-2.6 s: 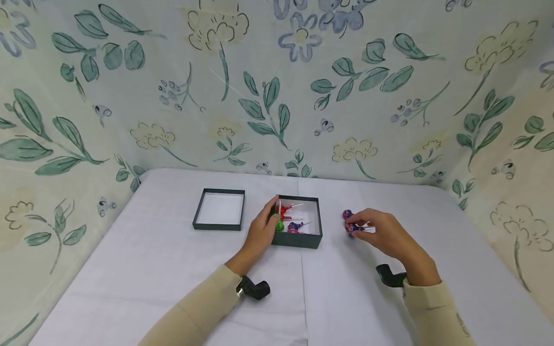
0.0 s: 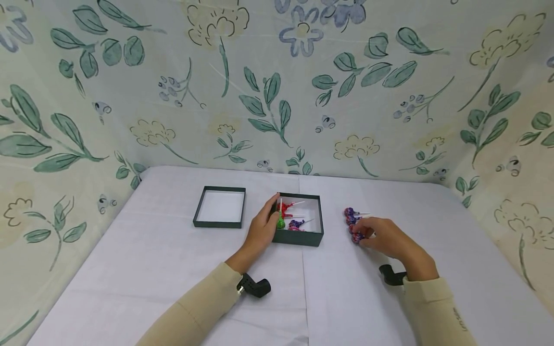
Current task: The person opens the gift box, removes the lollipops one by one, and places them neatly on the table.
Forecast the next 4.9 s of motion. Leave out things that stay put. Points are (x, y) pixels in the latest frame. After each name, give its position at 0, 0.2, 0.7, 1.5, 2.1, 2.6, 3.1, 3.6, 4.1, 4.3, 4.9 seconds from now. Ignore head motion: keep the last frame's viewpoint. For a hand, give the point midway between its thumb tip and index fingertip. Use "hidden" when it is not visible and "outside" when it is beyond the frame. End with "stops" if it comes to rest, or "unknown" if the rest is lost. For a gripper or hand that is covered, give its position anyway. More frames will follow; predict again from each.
right hand: (362, 240) (363, 240) (364, 239) (366, 239) (365, 235) (360, 231) (346, 224) (332, 217) (317, 213) (310, 214) (301, 218)

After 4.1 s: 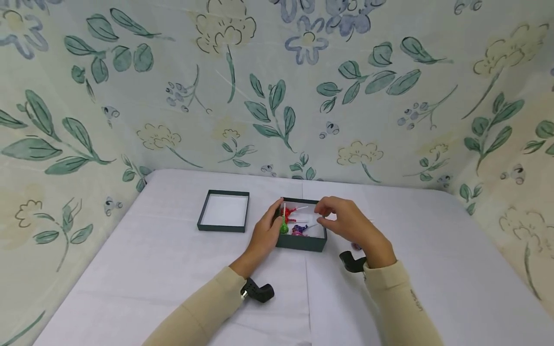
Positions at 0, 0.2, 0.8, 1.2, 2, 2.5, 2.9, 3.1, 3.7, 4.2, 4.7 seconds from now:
purple-wrapped lollipop: (299, 230) (299, 230) (299, 230) (299, 230) (299, 230) (299, 227) (299, 226) (298, 225) (297, 220) (298, 216) (302, 212)
right hand: (320, 218) (314, 219) (304, 222) (302, 225) (301, 230) (300, 230) (298, 230) (298, 228) (299, 222) (300, 216) (304, 213)

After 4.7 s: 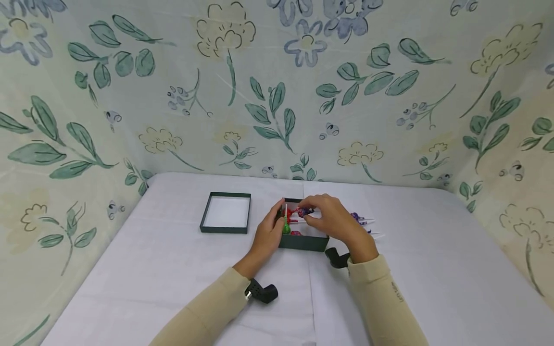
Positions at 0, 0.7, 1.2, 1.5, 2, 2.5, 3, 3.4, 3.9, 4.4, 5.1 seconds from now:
purple-wrapped lollipop: (304, 212) (312, 213) (336, 219) (343, 221) (352, 229) (361, 237) (362, 243) (364, 244) (366, 247) (366, 250) (364, 253)
right hand: (306, 213) (313, 215) (337, 221) (345, 224) (354, 232) (363, 240) (367, 245) (369, 247) (370, 251) (370, 253) (368, 255)

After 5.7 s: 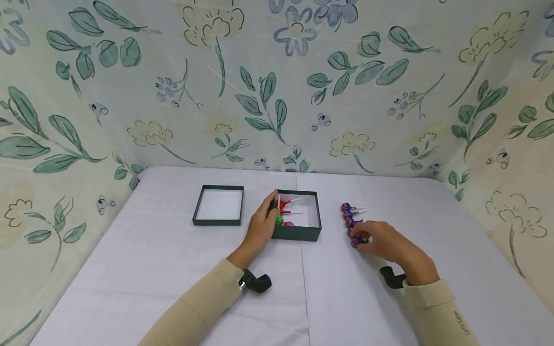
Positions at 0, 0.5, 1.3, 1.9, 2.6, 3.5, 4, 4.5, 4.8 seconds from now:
right hand: (360, 245) (360, 241) (358, 238) (342, 227) (315, 217) (294, 220) (291, 225) stops

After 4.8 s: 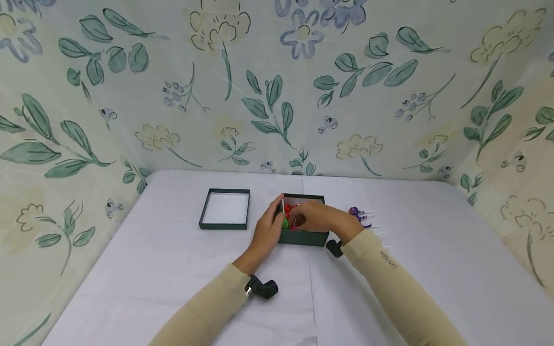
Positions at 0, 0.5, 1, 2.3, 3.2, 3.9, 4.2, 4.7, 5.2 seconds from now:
pink-red wrapped lollipop: (294, 227) (294, 227) (295, 222) (323, 214) (361, 224) (375, 228) (382, 228) (386, 231) (385, 236)
right hand: (297, 231) (298, 228) (298, 224) (326, 216) (366, 226) (378, 230) (385, 229) (390, 234) (389, 237)

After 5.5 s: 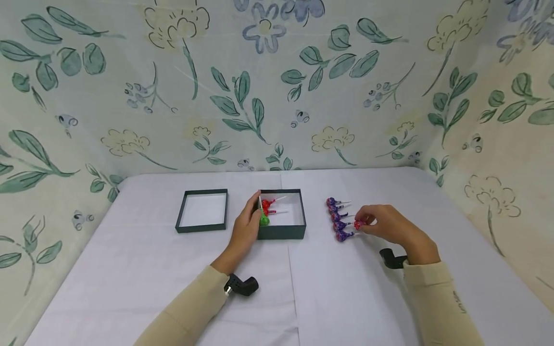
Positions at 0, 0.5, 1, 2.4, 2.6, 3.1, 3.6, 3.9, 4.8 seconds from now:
right hand: (363, 227) (364, 228) (365, 229) (363, 226) (361, 225) (356, 224) (345, 221) (330, 222) (294, 214)

